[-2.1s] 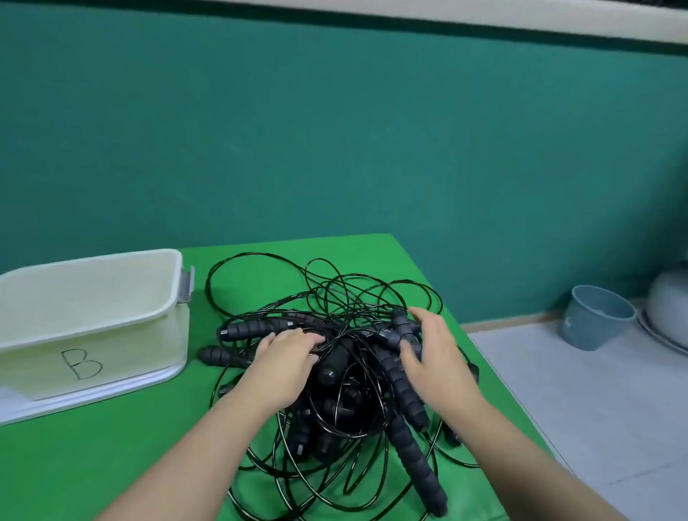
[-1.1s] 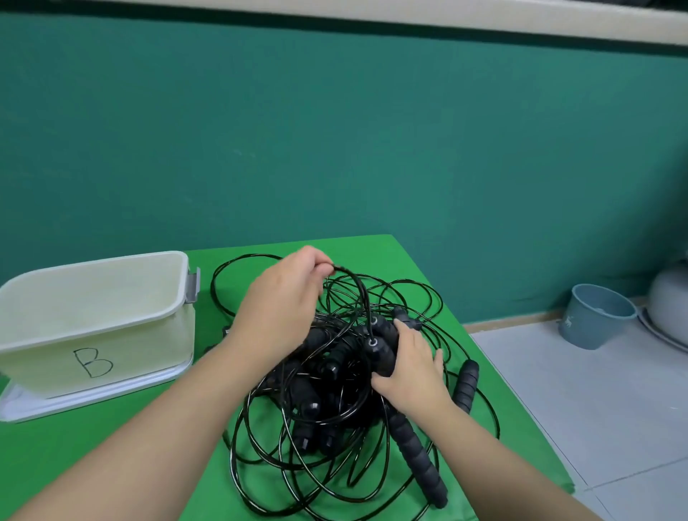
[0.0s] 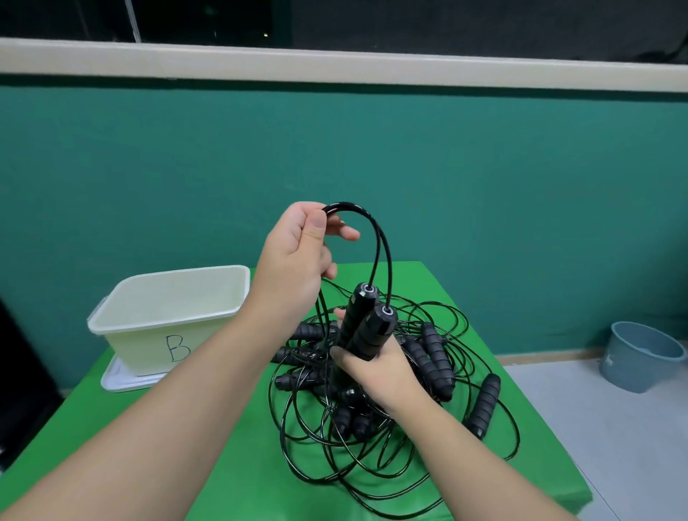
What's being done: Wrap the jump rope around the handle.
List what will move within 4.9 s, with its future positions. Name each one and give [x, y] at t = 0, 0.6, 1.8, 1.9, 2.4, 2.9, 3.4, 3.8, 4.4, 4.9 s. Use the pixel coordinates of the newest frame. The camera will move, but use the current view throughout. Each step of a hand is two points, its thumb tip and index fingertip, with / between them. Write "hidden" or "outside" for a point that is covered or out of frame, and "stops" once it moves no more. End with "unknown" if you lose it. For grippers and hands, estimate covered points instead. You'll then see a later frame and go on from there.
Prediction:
black jump rope with foam handles: [360, 342] [432, 338] [458, 353] [460, 352] [445, 338] [406, 366] [352, 472] outside outside outside
left hand: [316, 209]/[335, 222] [342, 329]/[341, 323] [383, 359]/[365, 360] [374, 358]/[365, 360] [335, 213]/[322, 213] [371, 312]/[367, 300] [337, 457]/[314, 448] outside outside outside
right hand: [329, 355]/[335, 325] [411, 350]/[430, 335] [436, 364]/[453, 350] [439, 365]/[456, 351] [417, 349]/[445, 331] [388, 395]/[405, 350] [325, 489]/[351, 395] outside/[352, 429] outside/[326, 455] outside/[439, 466]

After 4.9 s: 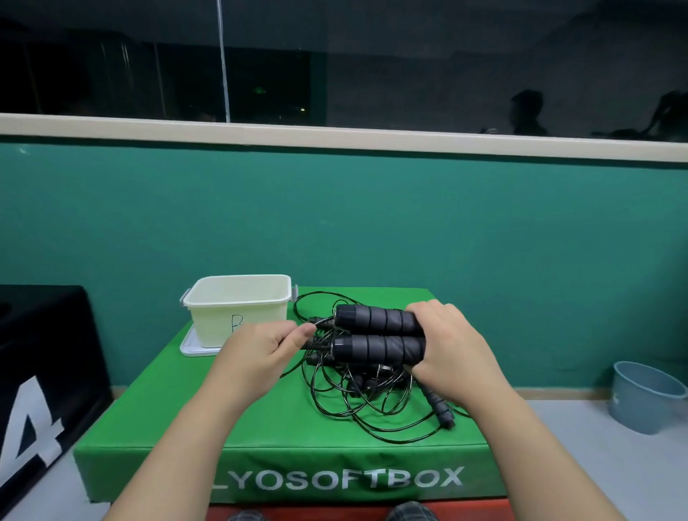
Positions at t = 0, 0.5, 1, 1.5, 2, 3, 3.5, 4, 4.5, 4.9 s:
black jump rope with foam handles: [392, 335] [404, 325] [390, 338] [418, 319] [402, 345] [363, 321] [344, 326] [333, 333] [337, 323] [333, 323]
left hand: [315, 326]/[277, 356] [337, 336]/[348, 327] [357, 385]/[376, 347] [298, 341]/[344, 322] [327, 280]/[297, 308] [353, 359]/[354, 372] [331, 339]/[341, 359] [318, 336]/[328, 374] [316, 342]/[329, 331] [323, 329]/[323, 362]
right hand: [407, 350]/[404, 321] [380, 347]/[391, 342] [364, 350]/[369, 357] [395, 332]/[405, 318] [407, 360]/[400, 325] [352, 341]/[383, 321] [331, 348]/[331, 348] [318, 351]/[344, 330] [350, 322]/[353, 352] [359, 318]/[351, 316]

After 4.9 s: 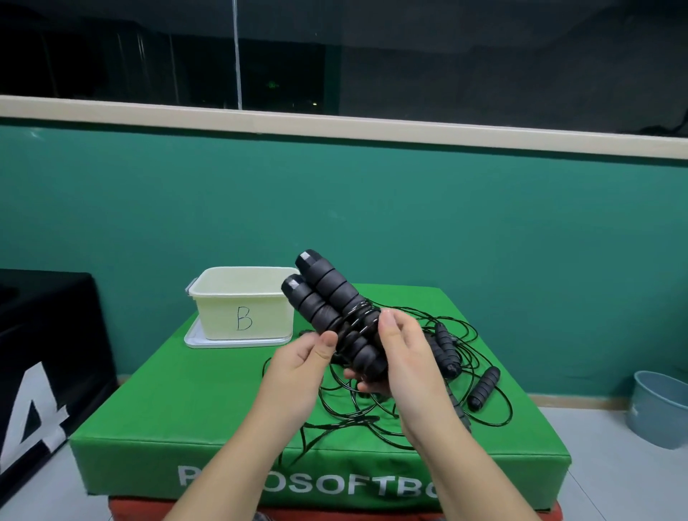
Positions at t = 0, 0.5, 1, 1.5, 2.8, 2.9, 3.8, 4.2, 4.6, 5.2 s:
black jump rope with foam handles: [348, 318] [343, 312] [346, 311] [343, 319] [343, 322] [344, 324] [351, 326] [365, 327] [354, 331] [339, 326]
left hand: [337, 323]/[335, 360] [336, 320]/[341, 357] [316, 314]/[319, 307] [323, 326]/[330, 337] [322, 320]/[335, 348] [320, 326]/[331, 353] [338, 334]/[331, 360] [344, 343]/[359, 347] [326, 347]/[326, 370] [319, 325]/[321, 368]
right hand: [377, 313]/[368, 311] [337, 346]/[371, 285] [358, 330]/[338, 342] [377, 323]/[367, 301] [371, 321]/[344, 331] [372, 316]/[343, 334] [339, 357]/[354, 294] [358, 333]/[362, 299] [373, 316]/[358, 307] [347, 325]/[336, 294]

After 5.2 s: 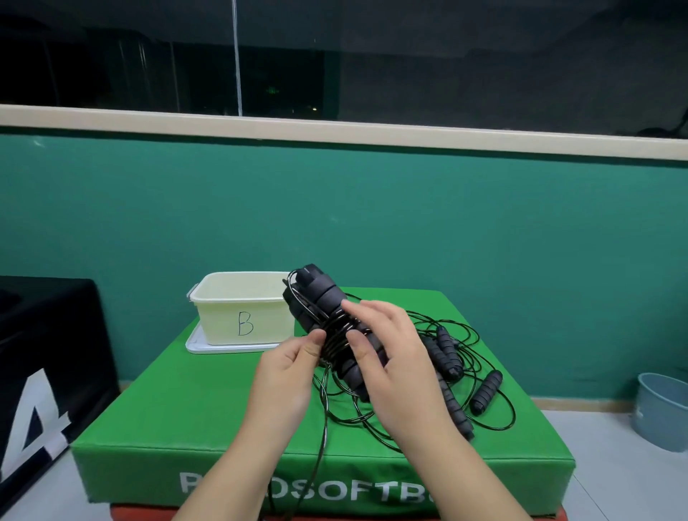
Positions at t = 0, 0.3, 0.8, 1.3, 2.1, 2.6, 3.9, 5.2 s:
black jump rope with foam handles: [340, 331] [340, 329] [367, 328] [350, 335] [344, 337] [361, 331] [360, 335] [344, 340]
left hand: [320, 330]/[322, 372] [320, 331]/[325, 365] [343, 349]/[348, 345] [326, 333]/[327, 361] [334, 333]/[330, 356] [315, 342]/[322, 340] [334, 345]/[343, 376] [319, 336]/[314, 373]
right hand: [348, 330]/[337, 298] [318, 374]/[347, 284] [351, 343]/[372, 293] [339, 344]/[347, 309] [320, 363]/[354, 296] [341, 348]/[364, 303] [344, 356]/[358, 302] [316, 378]/[345, 301]

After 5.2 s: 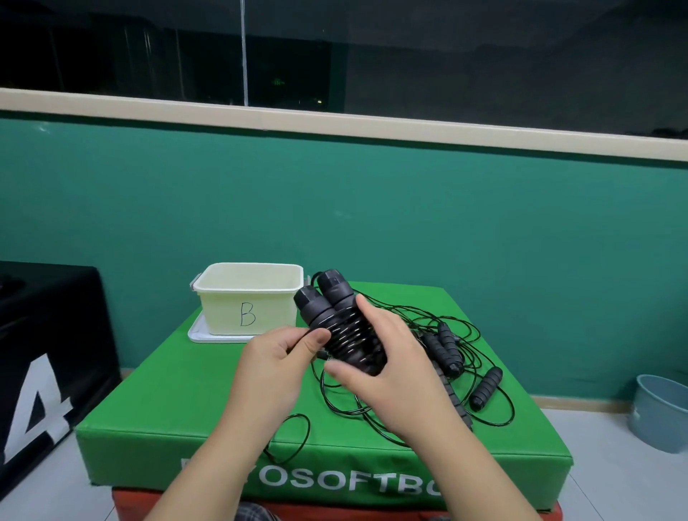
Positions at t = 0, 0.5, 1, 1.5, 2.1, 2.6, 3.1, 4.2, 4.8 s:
black jump rope with foam handles: [349, 331] [363, 335] [349, 339] [348, 335] [355, 333] [352, 344] [345, 349] [365, 337] [346, 357]
left hand: [324, 327]/[319, 363] [339, 340]/[350, 352] [324, 326]/[322, 354] [322, 311]/[330, 342] [326, 332]/[335, 340] [318, 328]/[313, 327] [323, 316]/[309, 360] [324, 331]/[323, 334] [314, 337]/[319, 350]
right hand: [321, 367]/[350, 292] [348, 345]/[360, 301] [343, 345]/[343, 303] [368, 313]/[359, 289] [325, 354]/[375, 277] [348, 338]/[352, 307] [357, 325]/[353, 289] [344, 344]/[363, 302] [341, 343]/[337, 309]

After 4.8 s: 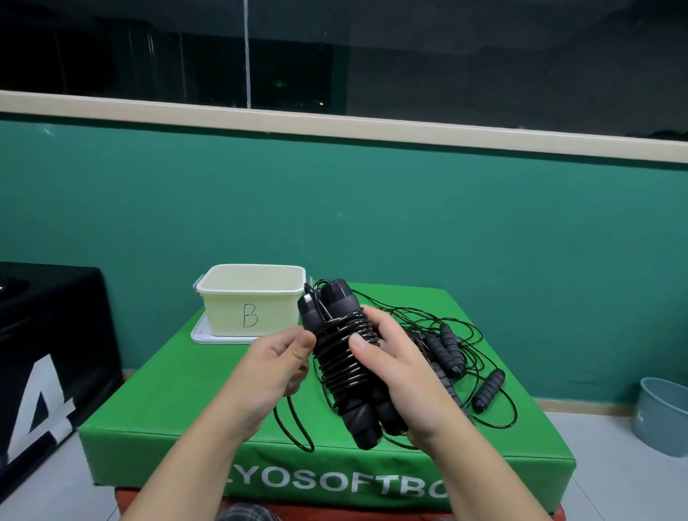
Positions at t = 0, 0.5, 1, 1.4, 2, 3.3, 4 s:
black jump rope with foam handles: [349, 359] [350, 349] [361, 339] [347, 354] [351, 343] [359, 363] [363, 373]
left hand: [318, 339]/[322, 351] [329, 335]/[317, 373] [332, 328]/[337, 331] [318, 330]/[334, 346] [335, 324]/[296, 371] [376, 345]/[351, 313] [385, 333]/[359, 334]
right hand: [344, 344]/[341, 311] [314, 375]/[365, 287] [352, 340]/[361, 299] [347, 338]/[339, 309] [317, 371]/[353, 274] [368, 320]/[367, 288] [402, 324]/[386, 329]

